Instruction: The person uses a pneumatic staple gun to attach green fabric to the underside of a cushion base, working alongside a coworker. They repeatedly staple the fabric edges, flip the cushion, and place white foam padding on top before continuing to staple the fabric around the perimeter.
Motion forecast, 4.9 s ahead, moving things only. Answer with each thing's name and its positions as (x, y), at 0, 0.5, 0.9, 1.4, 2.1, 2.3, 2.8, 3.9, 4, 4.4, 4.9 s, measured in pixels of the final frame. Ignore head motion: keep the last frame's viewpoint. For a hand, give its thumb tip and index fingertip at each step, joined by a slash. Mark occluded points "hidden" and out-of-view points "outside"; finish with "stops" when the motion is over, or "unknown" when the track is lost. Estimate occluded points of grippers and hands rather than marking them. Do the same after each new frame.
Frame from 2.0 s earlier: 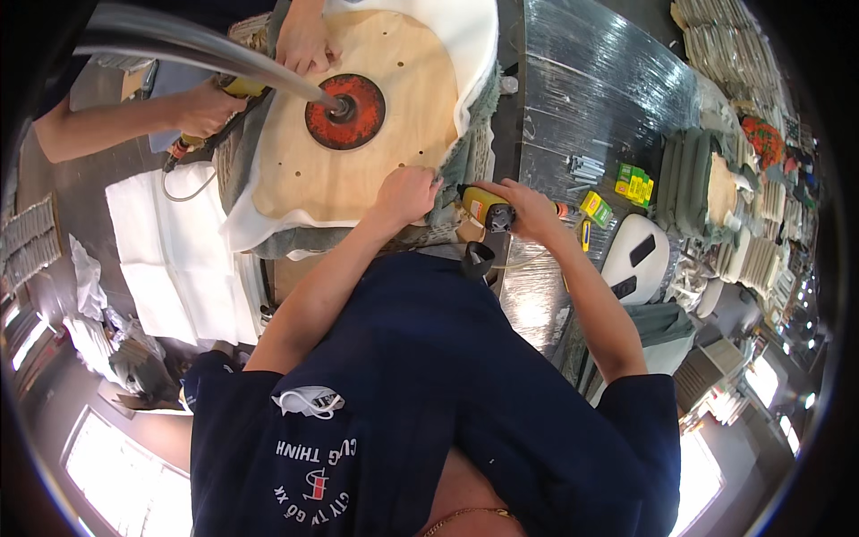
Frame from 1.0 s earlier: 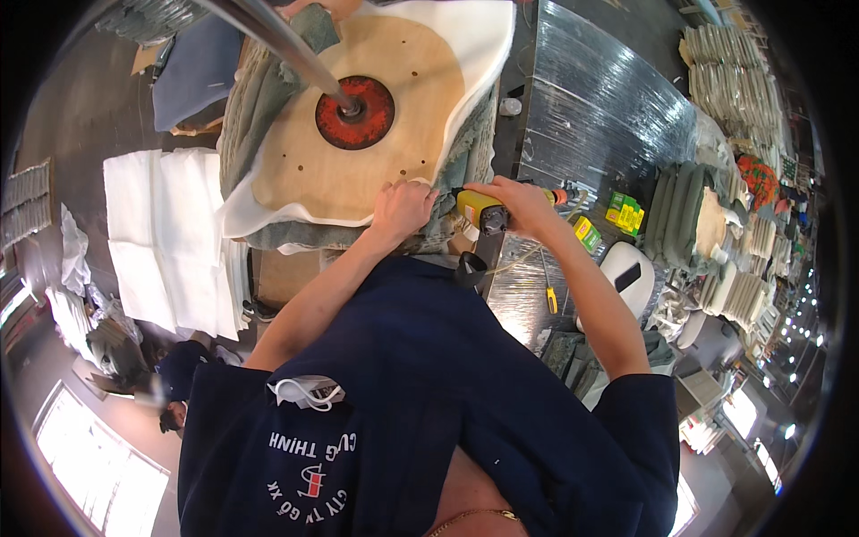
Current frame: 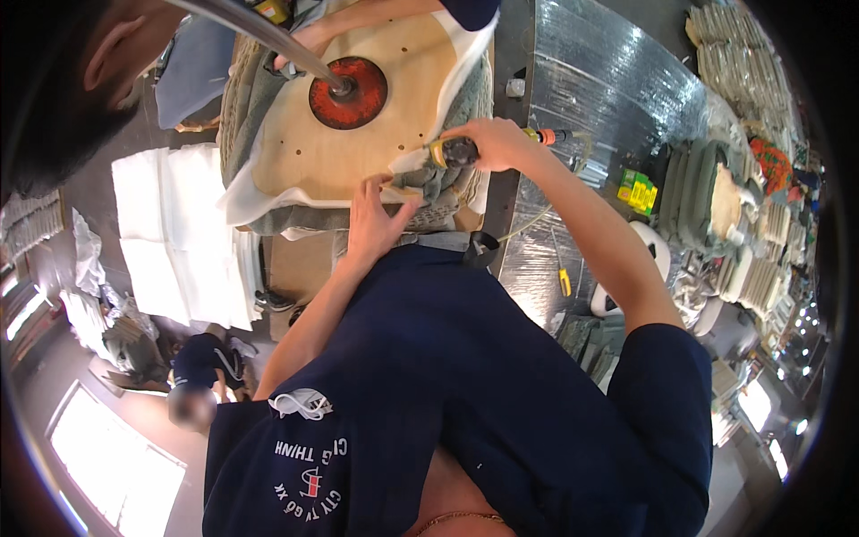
yellow pneumatic staple gun: (464, 150) (481, 219) (446, 222) (449, 208) (442, 201) (432, 198) (455, 161) (403, 323) (382, 327) (348, 313) (332, 307)
wooden seat cushion with green cover: (354, 107) (360, 103) (364, 104) (359, 102) (359, 99) (358, 99) (353, 104) (340, 124) (340, 129) (348, 122) (346, 138)
cloth-wrapped seat jig: (354, 128) (354, 128) (354, 128) (354, 128) (354, 128) (354, 128) (345, 124) (335, 122) (338, 122) (345, 118) (340, 124)
left hand: (418, 205)/(391, 181) (428, 183)/(419, 177) (436, 169)/(419, 165) (443, 165)/(426, 158) (461, 156)/(447, 149) (461, 153)/(445, 145) (410, 147)/(407, 136) (311, 229)/(347, 226) (297, 236)/(327, 253) (287, 236)/(293, 234) (298, 201)/(303, 199)
right hand: (479, 163)/(443, 138) (472, 233)/(485, 198) (437, 235)/(462, 202) (433, 220)/(459, 191) (426, 211)/(452, 188) (421, 209)/(445, 184) (449, 183)/(457, 152) (384, 325)/(414, 316) (365, 327)/(396, 322) (335, 312)/(365, 311) (318, 308)/(351, 304)

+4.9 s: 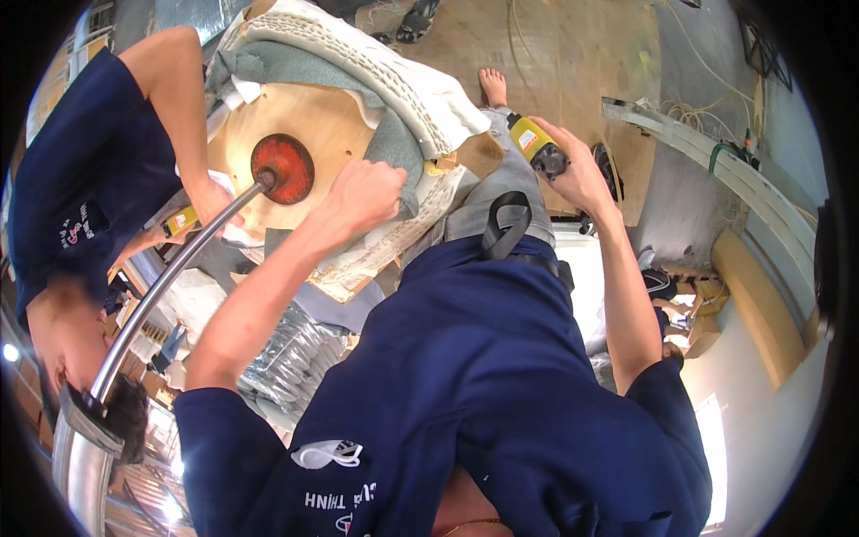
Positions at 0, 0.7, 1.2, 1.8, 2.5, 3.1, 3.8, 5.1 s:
yellow pneumatic staple gun: (538, 146) (441, 199) (447, 186) (440, 158) (456, 122) (427, 119) (383, 107) (272, 32)
left hand: (386, 193)/(388, 187) (389, 180)/(403, 183) (399, 146)/(379, 142) (390, 169)/(390, 177) (392, 139)/(390, 146) (401, 148)/(408, 158) (398, 141)/(404, 149) (356, 37)/(307, 47)
right hand: (540, 167)/(533, 119) (448, 214)/(416, 166) (462, 199)/(421, 159) (458, 168)/(405, 146) (469, 137)/(422, 114) (444, 121)/(388, 125) (404, 109)/(367, 111) (288, 33)/(287, 16)

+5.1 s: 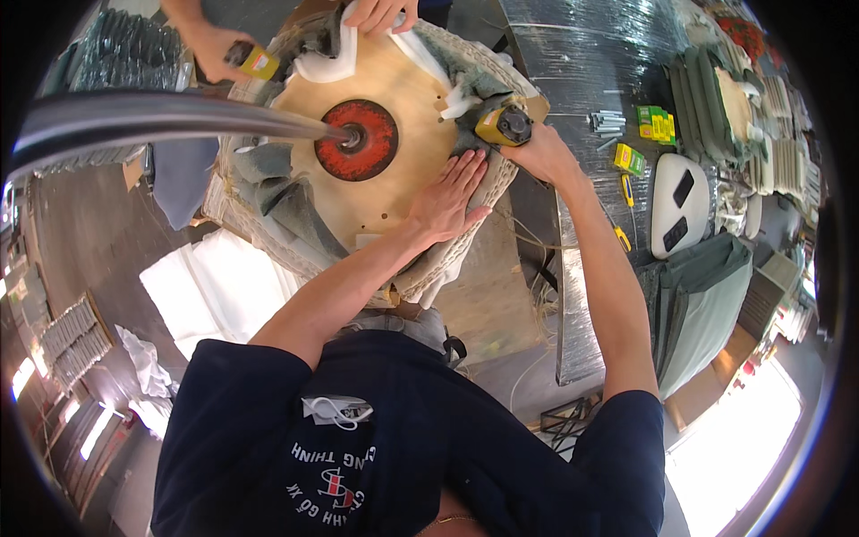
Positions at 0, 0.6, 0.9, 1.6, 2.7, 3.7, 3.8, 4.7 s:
yellow pneumatic staple gun: (506, 128) (509, 141) (505, 153) (485, 181) (449, 232) (420, 311) (420, 312) (417, 286)
left hand: (489, 209)/(484, 161) (505, 222)/(485, 179) (495, 223)/(480, 181) (467, 248)/(457, 204) (358, 242)/(349, 214) (398, 270)/(396, 244) (402, 259)/(397, 238) (431, 243)/(433, 227)
right hand: (504, 150)/(518, 139) (504, 162)/(520, 149) (498, 175)/(513, 161) (476, 207)/(494, 198) (448, 253)/(461, 237) (403, 312)/(433, 309) (401, 314)/(432, 311) (401, 289)/(432, 288)

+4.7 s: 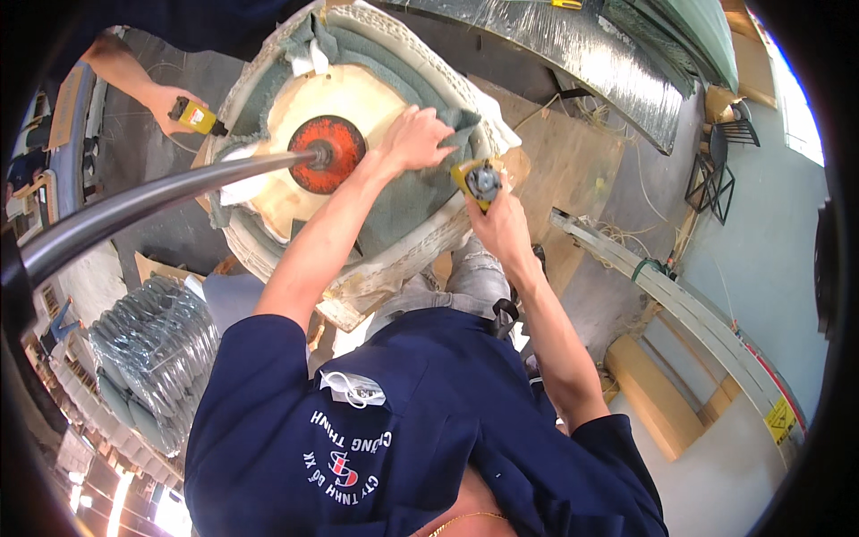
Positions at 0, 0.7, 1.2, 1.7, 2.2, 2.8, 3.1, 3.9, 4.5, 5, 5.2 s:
yellow pneumatic staple gun: (481, 185) (458, 152) (437, 139) (473, 142) (465, 138) (442, 178) (430, 196) (429, 256) (693, 219) (672, 144) (705, 87)
left hand: (453, 149)/(441, 139) (454, 110)/(436, 97) (395, 131)/(380, 117) (469, 189)/(441, 150) (473, 200)/(439, 161) (457, 224)/(424, 184) (437, 242)/(409, 205) (351, 239)/(354, 225) (539, 215)/(538, 207) (639, 141)/(626, 123) (647, 74)/(638, 61)
right hand: (473, 200)/(492, 174) (452, 160)/(478, 140) (438, 148)/(464, 129) (473, 154)/(484, 153) (466, 152)/(483, 143) (442, 188)/(466, 177) (431, 205)/(456, 190) (438, 255)/(446, 236) (674, 192)/(659, 195) (655, 151)/(645, 128) (672, 102)/(681, 57)

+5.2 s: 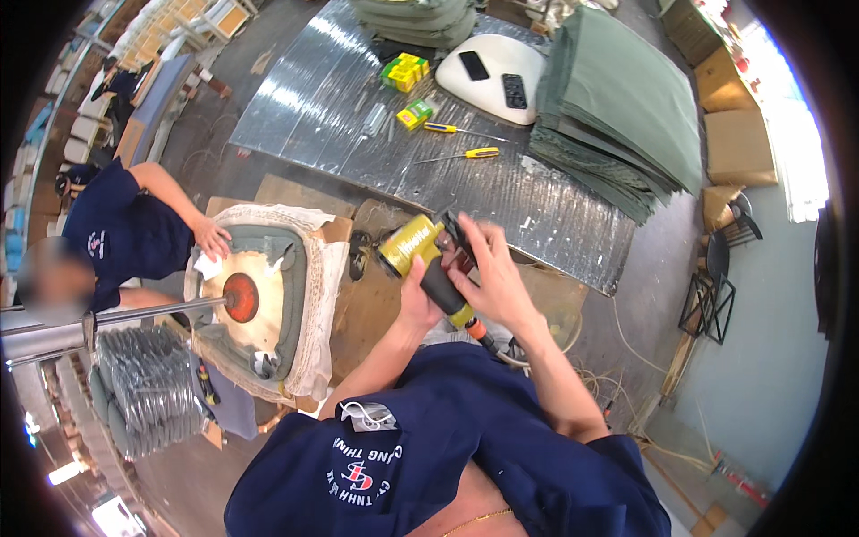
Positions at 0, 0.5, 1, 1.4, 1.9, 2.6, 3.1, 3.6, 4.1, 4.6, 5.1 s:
yellow pneumatic staple gun: (432, 262) (378, 205) (354, 190) (361, 221) (370, 202) (423, 157) (507, 195) (518, 199) stops
cloth-wrapped seat jig: (272, 302) (272, 302) (272, 302) (272, 302) (272, 302) (272, 302) (272, 302) (254, 293) (265, 288) (232, 337) (255, 305)
strip of staples: hidden (386, 126) (386, 126) (401, 132) (374, 156) hidden hidden hidden hidden hidden hidden
green fabric sheet: (624, 101) (624, 101) (624, 101) (624, 101) (624, 101) (624, 101) (624, 101) (624, 95) (619, 87) (351, 326) (371, 372)
left hand: (408, 258)/(445, 233) (343, 227)/(362, 206) (322, 225)/(343, 204) (322, 247)/(356, 228) (324, 224)/(346, 202) (379, 172)/(417, 164) (388, 285)/(377, 280) (325, 286)/(293, 282) (342, 303)/(320, 305) (349, 358)/(348, 352) (341, 395)/(343, 389)
right hand: (460, 275)/(466, 219) (393, 206)/(374, 178) (395, 184)/(382, 178) (397, 145)/(409, 148) (404, 165)/(404, 160) (451, 166)/(447, 154) (517, 200)/(517, 203) (583, 101)/(599, 105) (608, 127)/(602, 124) (364, 350)/(341, 336) (320, 292)/(319, 255)

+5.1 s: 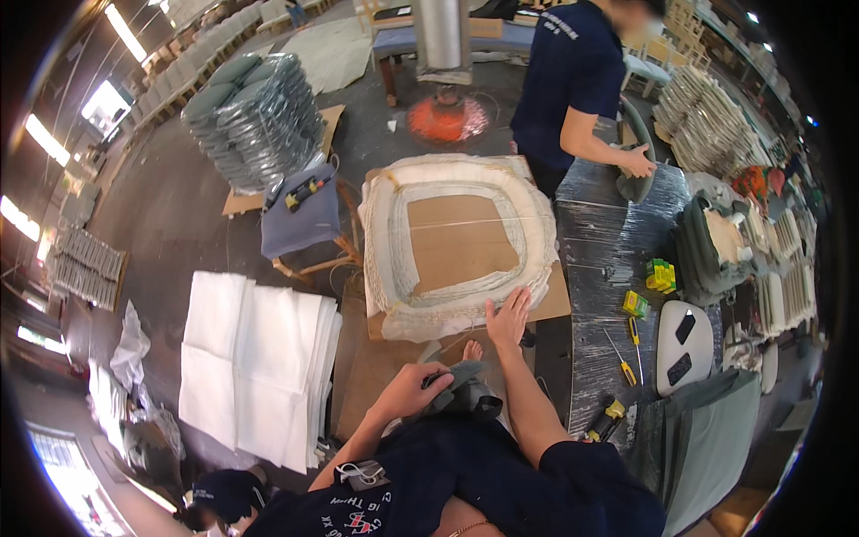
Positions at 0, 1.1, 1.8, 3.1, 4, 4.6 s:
green fabric sheet: (456, 385) (516, 289) (517, 213) (444, 240) (455, 250) (454, 253)
left hand: (450, 379)/(449, 375) (476, 249)/(471, 248) (344, 162)/(347, 156) (355, 275)/(333, 278) (363, 295)/(351, 305) (362, 294)/(355, 299)
right hand: (489, 301)/(521, 288) (507, 273)/(497, 258) (557, 134)/(560, 134) (553, 270)/(562, 274) (544, 269)/(554, 274) (551, 281)/(554, 285)

